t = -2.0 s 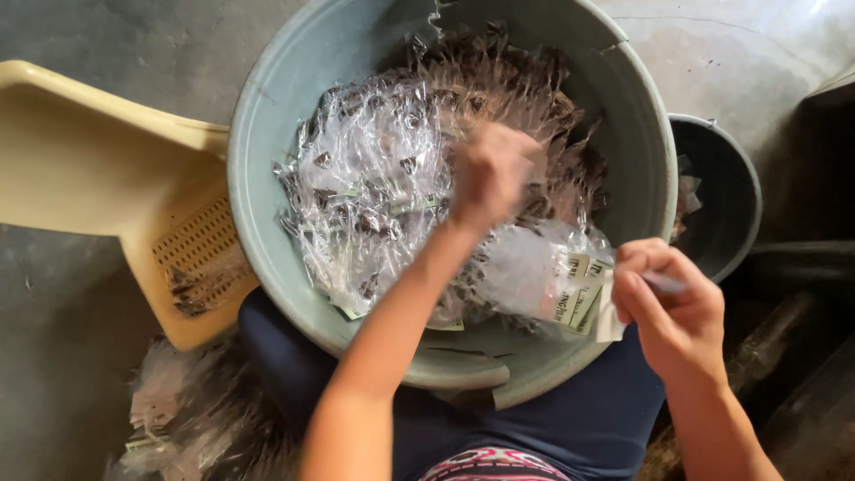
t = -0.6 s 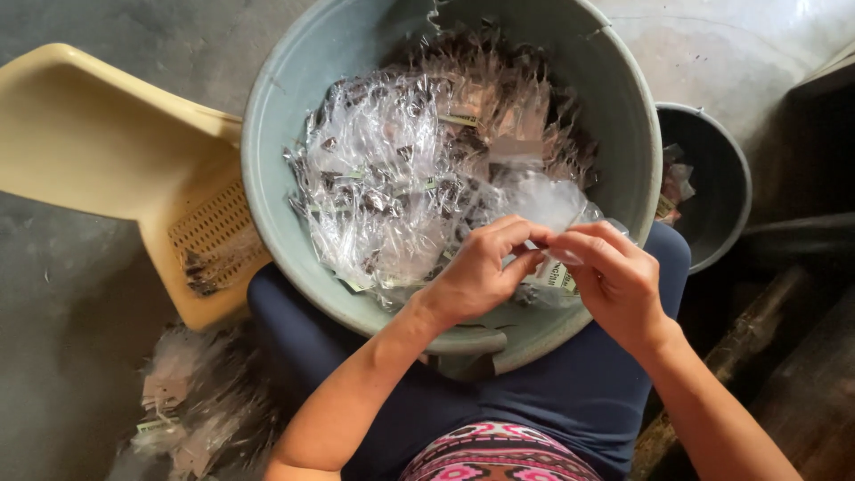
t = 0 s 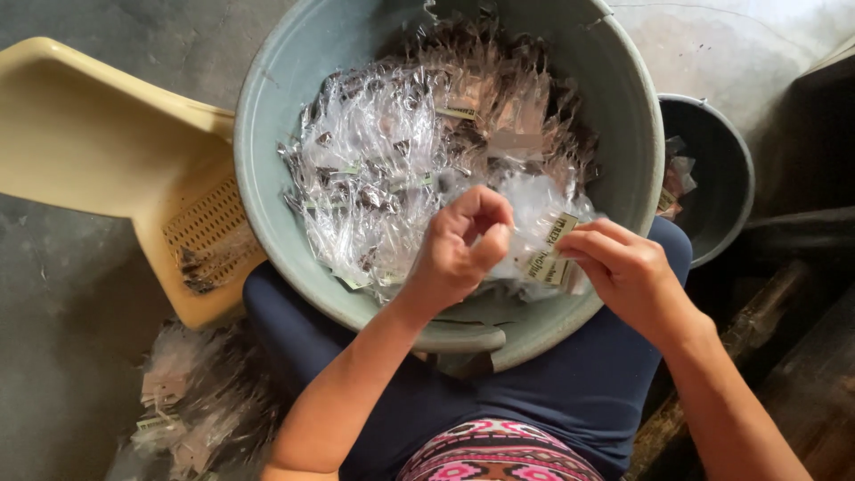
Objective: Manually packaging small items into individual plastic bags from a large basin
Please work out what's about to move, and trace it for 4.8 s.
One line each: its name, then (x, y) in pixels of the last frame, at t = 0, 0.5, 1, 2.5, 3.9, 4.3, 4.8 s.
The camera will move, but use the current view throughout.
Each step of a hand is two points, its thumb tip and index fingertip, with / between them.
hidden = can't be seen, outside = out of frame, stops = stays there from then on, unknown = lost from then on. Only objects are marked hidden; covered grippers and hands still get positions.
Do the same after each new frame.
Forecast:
bundle of small clear packets with green labels: (541, 238) (556, 239) (552, 225) (555, 239) (495, 247) (508, 233) (501, 240)
left hand: (506, 234)/(515, 230) (554, 204)/(547, 215) (514, 131)/(516, 126) (557, 218)/(577, 205) (467, 182)/(473, 168) (440, 183)/(439, 183) (463, 192)/(459, 160)
right hand: (571, 244)/(563, 245) (644, 251)/(642, 241) (639, 252)/(635, 237) (640, 237)/(641, 224) (514, 173)/(515, 178) (501, 187)/(500, 185) (497, 192)/(493, 190)

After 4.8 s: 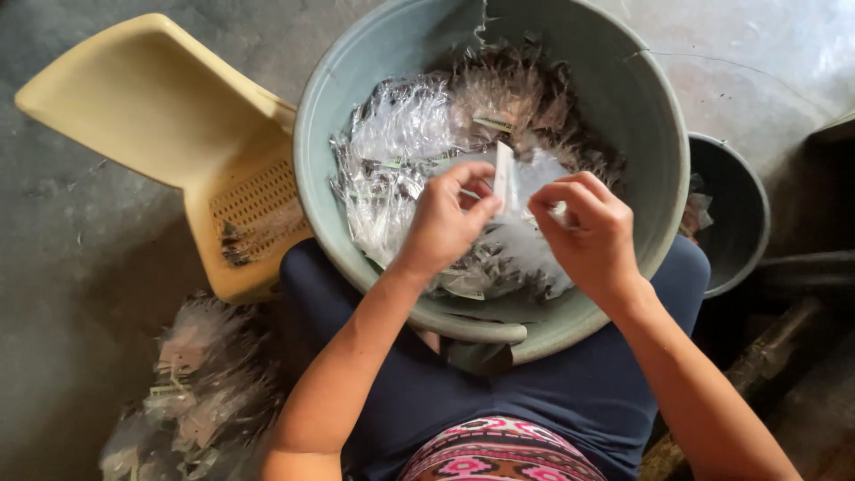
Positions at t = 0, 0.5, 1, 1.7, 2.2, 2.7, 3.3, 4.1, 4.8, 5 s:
bundle of small clear packets with green labels: (534, 247) (533, 246) (552, 237) (572, 236) (569, 238) (538, 253) (565, 225) (576, 219) (566, 215) (549, 228)
left hand: (501, 201)/(501, 172) (514, 214)/(534, 188) (531, 218)/(536, 210) (493, 165)/(496, 186) (493, 119)/(492, 118) (529, 202)/(543, 187) (550, 202)/(553, 195) (572, 166)/(552, 181) (505, 118)/(512, 111) (525, 168)/(539, 149)
right hand: (534, 203)/(532, 199) (543, 197)/(540, 197) (578, 237)/(579, 218) (683, 262)/(679, 259) (649, 256)/(647, 252) (549, 197)/(548, 194) (588, 223)/(590, 213) (654, 233)/(654, 233) (619, 214)/(621, 201) (583, 183)/(585, 179)

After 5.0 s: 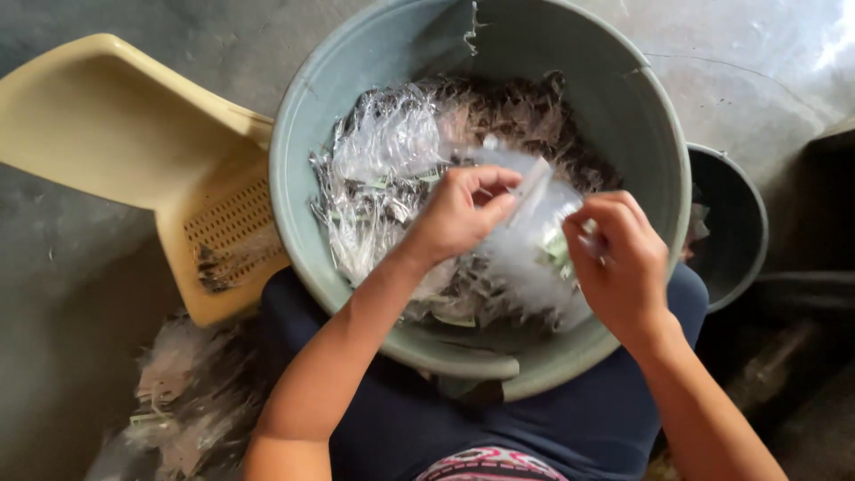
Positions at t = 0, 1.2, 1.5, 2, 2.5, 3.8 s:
bundle of small clear packets with green labels: (537, 265) (510, 279) (511, 275) (514, 285) (503, 274) (487, 271)
left hand: (512, 198)/(527, 180) (530, 259)/(532, 268) (509, 234)/(500, 236) (531, 248)/(538, 248) (523, 250)/(532, 245) (537, 254)/(533, 247)
right hand: (572, 219)/(574, 216) (485, 228)/(487, 206) (500, 245)/(508, 234) (547, 225)/(531, 222) (539, 259)/(539, 257) (544, 239)/(538, 238)

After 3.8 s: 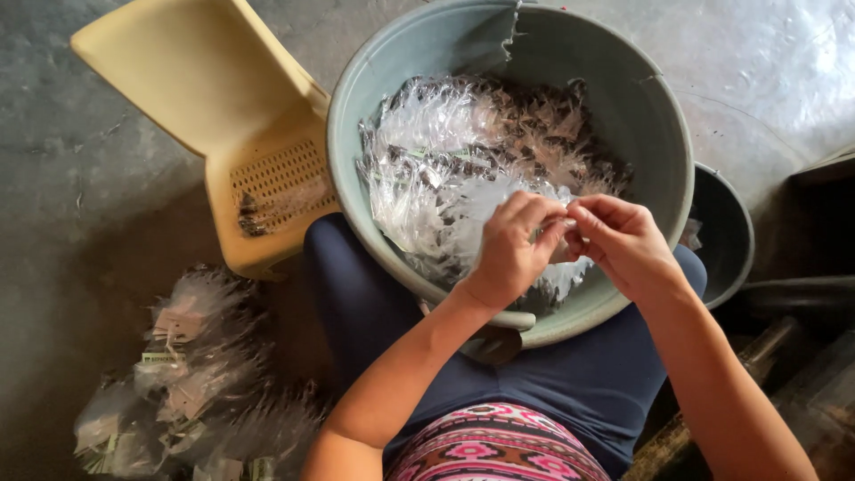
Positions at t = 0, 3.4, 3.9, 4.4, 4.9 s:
thin clear plastic tie strip: hidden hidden (683, 237) (618, 265) (501, 300)
right hand: (576, 210)/(569, 211) (602, 234)/(605, 231) (702, 258)/(702, 245) (708, 278)/(713, 273) (507, 242)/(494, 252)

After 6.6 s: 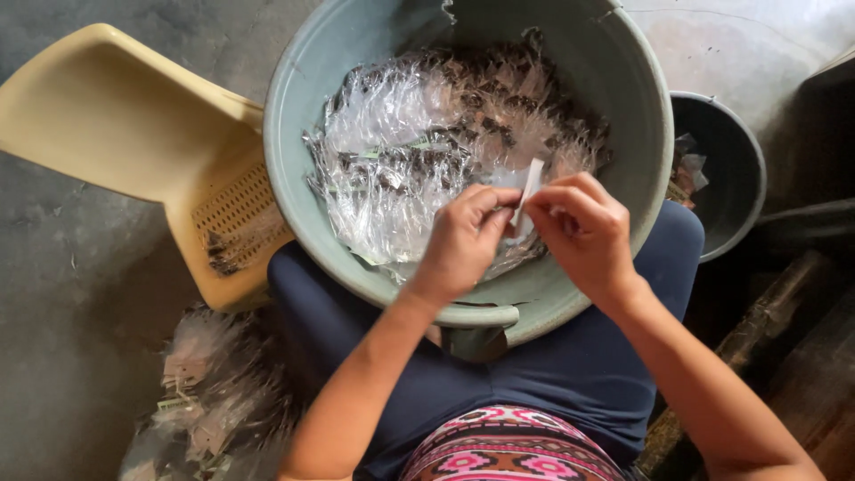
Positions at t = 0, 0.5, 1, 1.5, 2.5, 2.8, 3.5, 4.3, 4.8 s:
thin clear plastic tie strip: (532, 207) (503, 261) (602, 278) (618, 290) (626, 268) (629, 261) (619, 272) (636, 264) (621, 259)
smaller bundle of clear packets with green labels: (518, 200) (479, 265) (585, 286) (565, 276) (572, 244) (576, 241) (578, 264) (576, 252) (567, 248)
left hand: (515, 213)/(527, 200) (407, 217)/(405, 212) (600, 273)/(617, 254) (550, 196)/(547, 205) (572, 258)/(592, 225) (587, 255)/(593, 248) (565, 233)/(558, 232) (500, 168)/(499, 175) (505, 167)/(508, 163)
right hand: (529, 203)/(529, 202) (572, 269)/(574, 275) (622, 273)/(616, 257) (669, 273)/(662, 268) (596, 239)/(600, 241) (588, 251)/(591, 244) (625, 259)/(624, 255) (679, 249)/(672, 241) (656, 237)/(650, 230)

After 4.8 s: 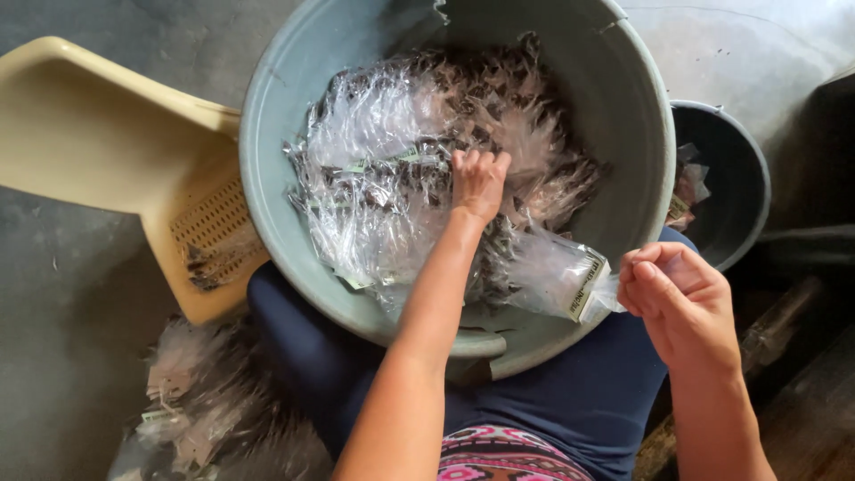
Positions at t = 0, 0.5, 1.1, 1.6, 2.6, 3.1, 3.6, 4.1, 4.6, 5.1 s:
thin clear plastic tie strip: (611, 290) hidden hidden (652, 295) (649, 293) hidden hidden hidden hidden hidden
smaller bundle of clear packets with green labels: (554, 275) (540, 264) (534, 280) (534, 261) (576, 272) (581, 272) (537, 272) (544, 253) (552, 265) (552, 252)
left hand: (496, 174)/(499, 170) (481, 186)/(480, 182) (529, 249)/(551, 230) (601, 299)/(608, 291) (559, 106)/(566, 110) (527, 156)/(536, 149) (540, 233)/(561, 209) (559, 241)/(558, 233) (559, 248)/(570, 216) (553, 242)/(555, 232)
right hand: (647, 269)/(641, 260) (578, 249)/(578, 241) (551, 238)/(552, 237) (634, 309)/(639, 283) (722, 283)/(713, 277) (640, 251)/(642, 239) (568, 221)/(563, 223) (583, 244)/(584, 230) (587, 230)/(586, 225) (577, 254)/(580, 227)

